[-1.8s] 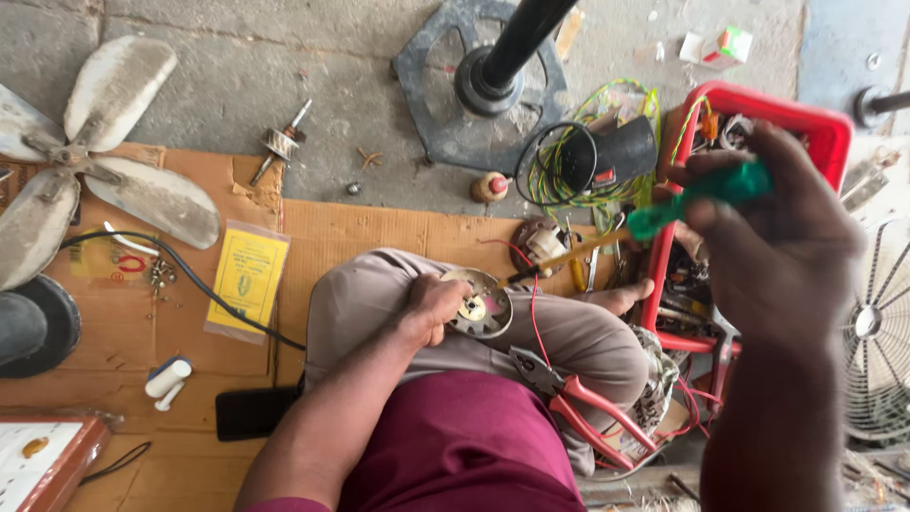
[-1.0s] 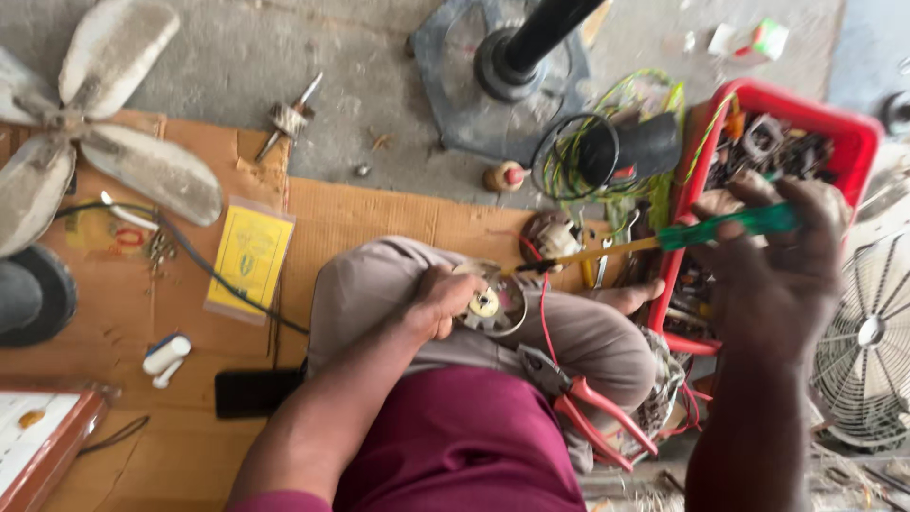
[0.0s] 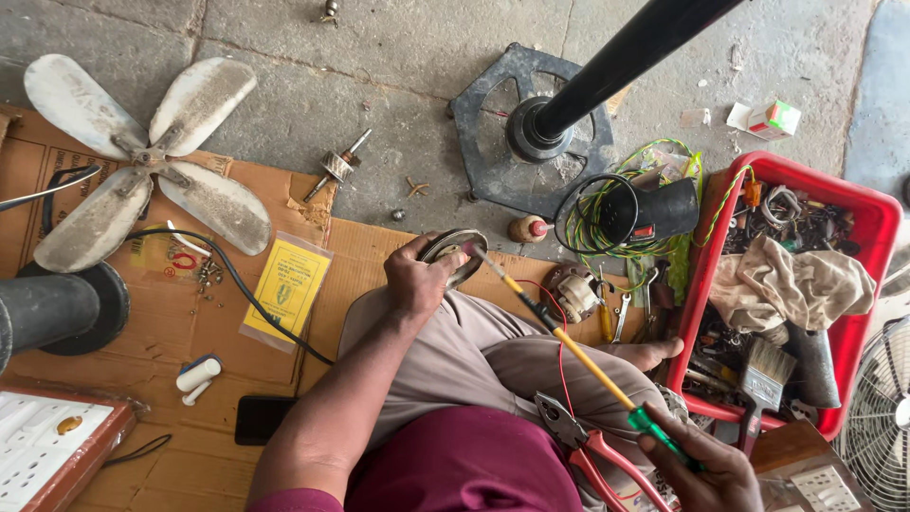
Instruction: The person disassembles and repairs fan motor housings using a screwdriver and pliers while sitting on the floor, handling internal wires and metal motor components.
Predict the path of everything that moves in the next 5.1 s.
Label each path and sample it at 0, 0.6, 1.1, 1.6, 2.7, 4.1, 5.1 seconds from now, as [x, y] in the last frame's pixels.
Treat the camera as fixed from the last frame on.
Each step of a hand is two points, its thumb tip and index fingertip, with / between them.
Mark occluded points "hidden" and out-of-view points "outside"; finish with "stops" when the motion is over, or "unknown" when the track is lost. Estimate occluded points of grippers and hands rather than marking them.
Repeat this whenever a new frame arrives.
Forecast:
long screwdriver with green handle and yellow shaft: [586, 361] [567, 367] [555, 369] [553, 369] [554, 375] [541, 365] [543, 358]
left hand: [462, 254]/[455, 241] [457, 259]/[459, 241] [461, 259]/[460, 242] [456, 259]/[458, 242] [452, 260]/[447, 244] [467, 275]/[445, 247] [464, 278]/[446, 257]
right hand: [649, 449]/[650, 409] [625, 444]/[622, 410] [626, 445]/[613, 425] [626, 446]/[605, 429] [621, 436]/[597, 425] [590, 441]/[589, 418] [590, 435]/[590, 401]

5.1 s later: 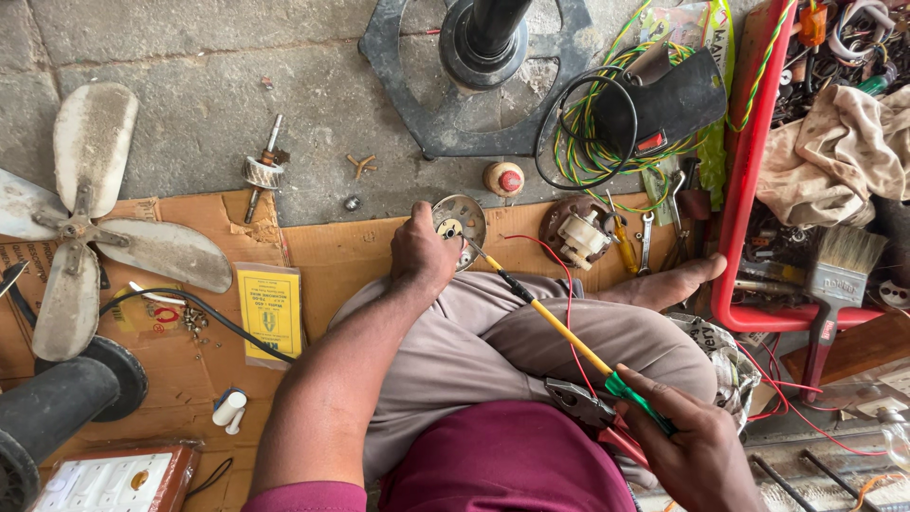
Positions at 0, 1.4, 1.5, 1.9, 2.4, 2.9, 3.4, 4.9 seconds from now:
long screwdriver with green handle and yellow shaft: [560, 327] [565, 333] [567, 342] [568, 335] [567, 335] [567, 345] [575, 340] [558, 347]
round metal motor end cover: [452, 232] [464, 228] [466, 230] [464, 229] [467, 231] [472, 226] [473, 217] [468, 229]
left hand: [458, 241]/[432, 222] [464, 241]/[447, 216] [463, 243]/[447, 218] [461, 240]/[446, 218] [464, 241]/[454, 212] [467, 235]/[454, 211] [467, 229]/[456, 194] [450, 199]/[458, 193]
right hand: [625, 413]/[623, 371] [617, 411]/[626, 380] [636, 385]/[631, 364] [632, 418]/[618, 393] [634, 420]/[632, 374] [640, 408]/[618, 384] [642, 410]/[613, 391] [619, 419]/[601, 383]

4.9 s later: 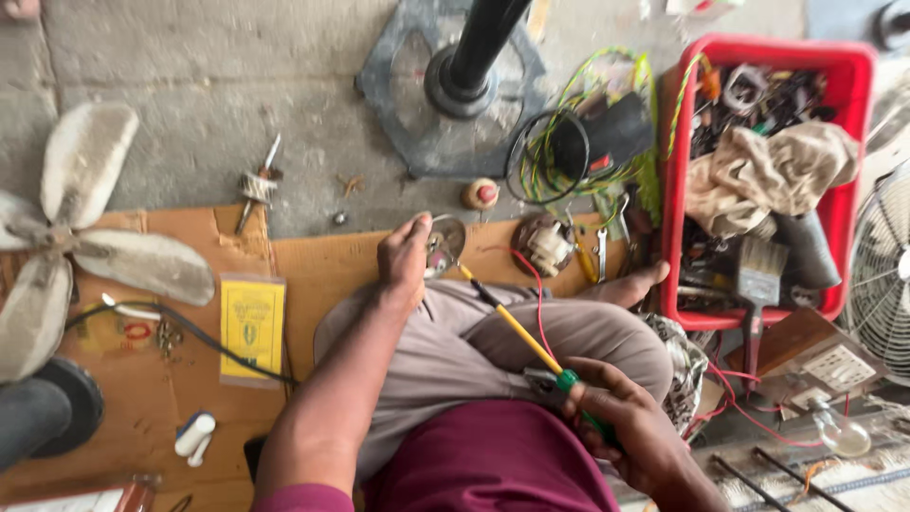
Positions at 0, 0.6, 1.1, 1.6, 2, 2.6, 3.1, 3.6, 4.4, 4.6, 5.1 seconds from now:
long screwdriver with green handle and yellow shaft: [525, 336] [529, 332] [529, 331] [526, 331] [527, 329] [528, 328] [522, 327] [522, 333] [514, 326] [516, 321] [522, 312]
right hand: [580, 389]/[563, 366] [585, 397]/[581, 367] [590, 392]/[580, 367] [585, 390]/[577, 366] [579, 395]/[581, 355] [594, 367]/[573, 368] [570, 398]/[559, 361] [581, 379]/[570, 349] [555, 378]/[551, 366] [559, 380]/[559, 360] [573, 364]/[571, 355]

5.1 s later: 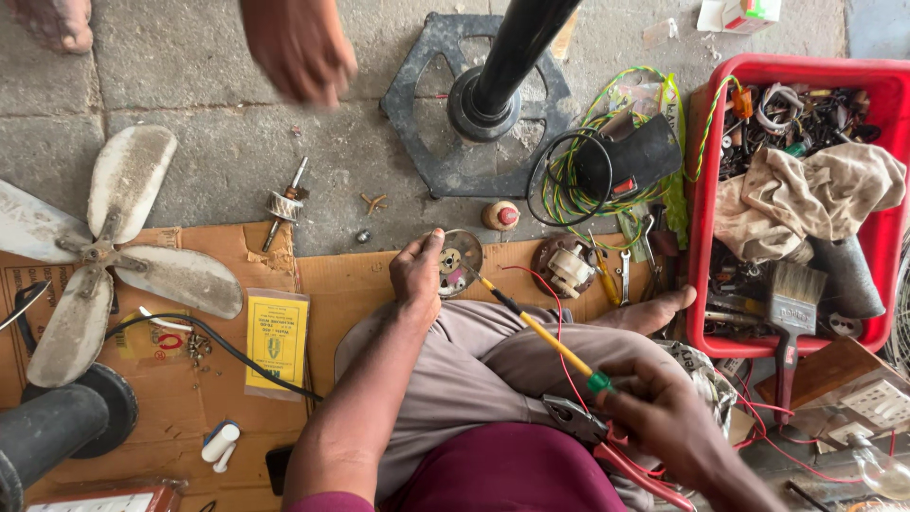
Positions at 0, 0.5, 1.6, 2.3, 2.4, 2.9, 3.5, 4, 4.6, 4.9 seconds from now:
long screwdriver with green handle and yellow shaft: [550, 338] [541, 340] [534, 339] [533, 342] [533, 351] [529, 347] [530, 345] [543, 334] [541, 336] [539, 346]
left hand: [437, 232]/[441, 232] [437, 233]/[439, 233] [438, 225]/[440, 223] [425, 227]/[426, 224] [422, 227]/[422, 224] [425, 226]/[422, 223] [427, 230]/[426, 227] [424, 232]/[432, 236] stops
right hand: [603, 396]/[601, 385] [587, 409]/[577, 370] [582, 405]/[578, 375] [574, 414]/[579, 379] [578, 422]/[579, 384] [579, 415]/[579, 388] [584, 408]/[577, 381] [597, 371]/[592, 339] [603, 379]/[588, 375] [603, 402]/[593, 379]

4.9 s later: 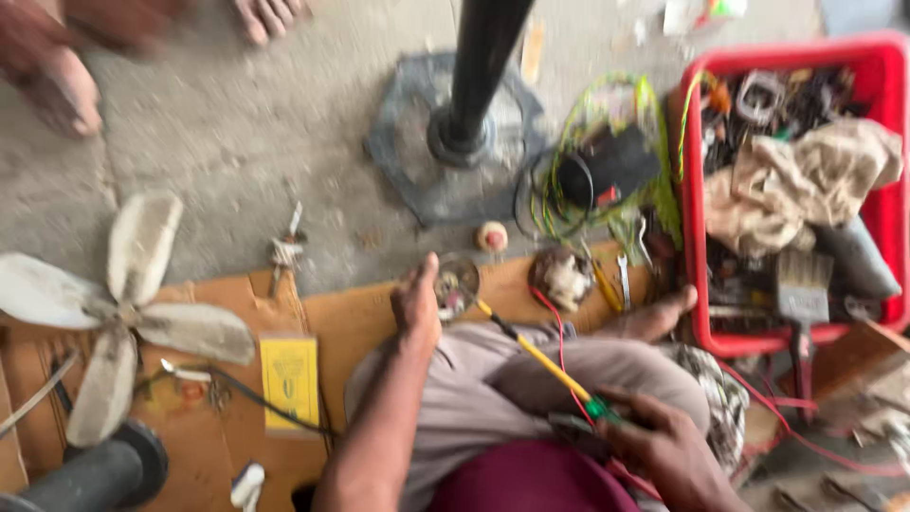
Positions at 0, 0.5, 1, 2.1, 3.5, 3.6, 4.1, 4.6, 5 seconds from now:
right hand: [610, 414]/[601, 390] [593, 428]/[588, 411] [590, 430]/[585, 416] [574, 426]/[572, 396] [608, 404]/[586, 395] [605, 422]/[595, 394] [580, 413]/[576, 383] [606, 424]/[596, 404] [589, 425]/[581, 391]

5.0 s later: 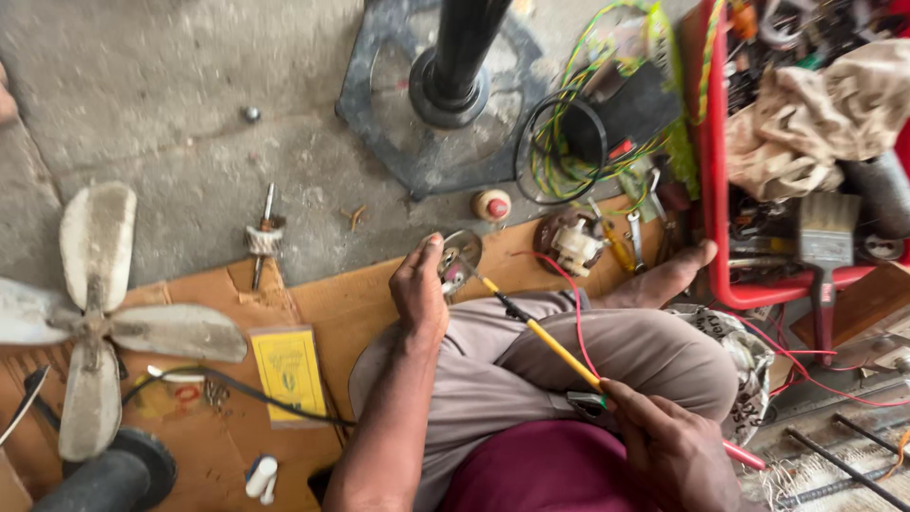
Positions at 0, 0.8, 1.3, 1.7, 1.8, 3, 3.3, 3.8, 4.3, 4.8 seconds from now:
round metal motor end cover: [454, 263] [441, 261] [440, 261] [439, 262] [442, 261] [443, 258] [444, 247] [443, 262] [444, 262] [444, 249]
left hand: [433, 238]/[436, 230] [417, 241]/[418, 232] [412, 238]/[411, 231] [412, 238]/[412, 232] [413, 238]/[413, 232] [414, 236]/[425, 236] stops
right hand: [615, 414]/[604, 379] [619, 393]/[598, 383] [612, 409]/[602, 386] [611, 409]/[602, 384] [612, 409]/[601, 386] [607, 401]/[602, 366] [613, 393]/[609, 363] [622, 397]/[615, 359] [613, 407]/[603, 372] [614, 406]/[608, 374]

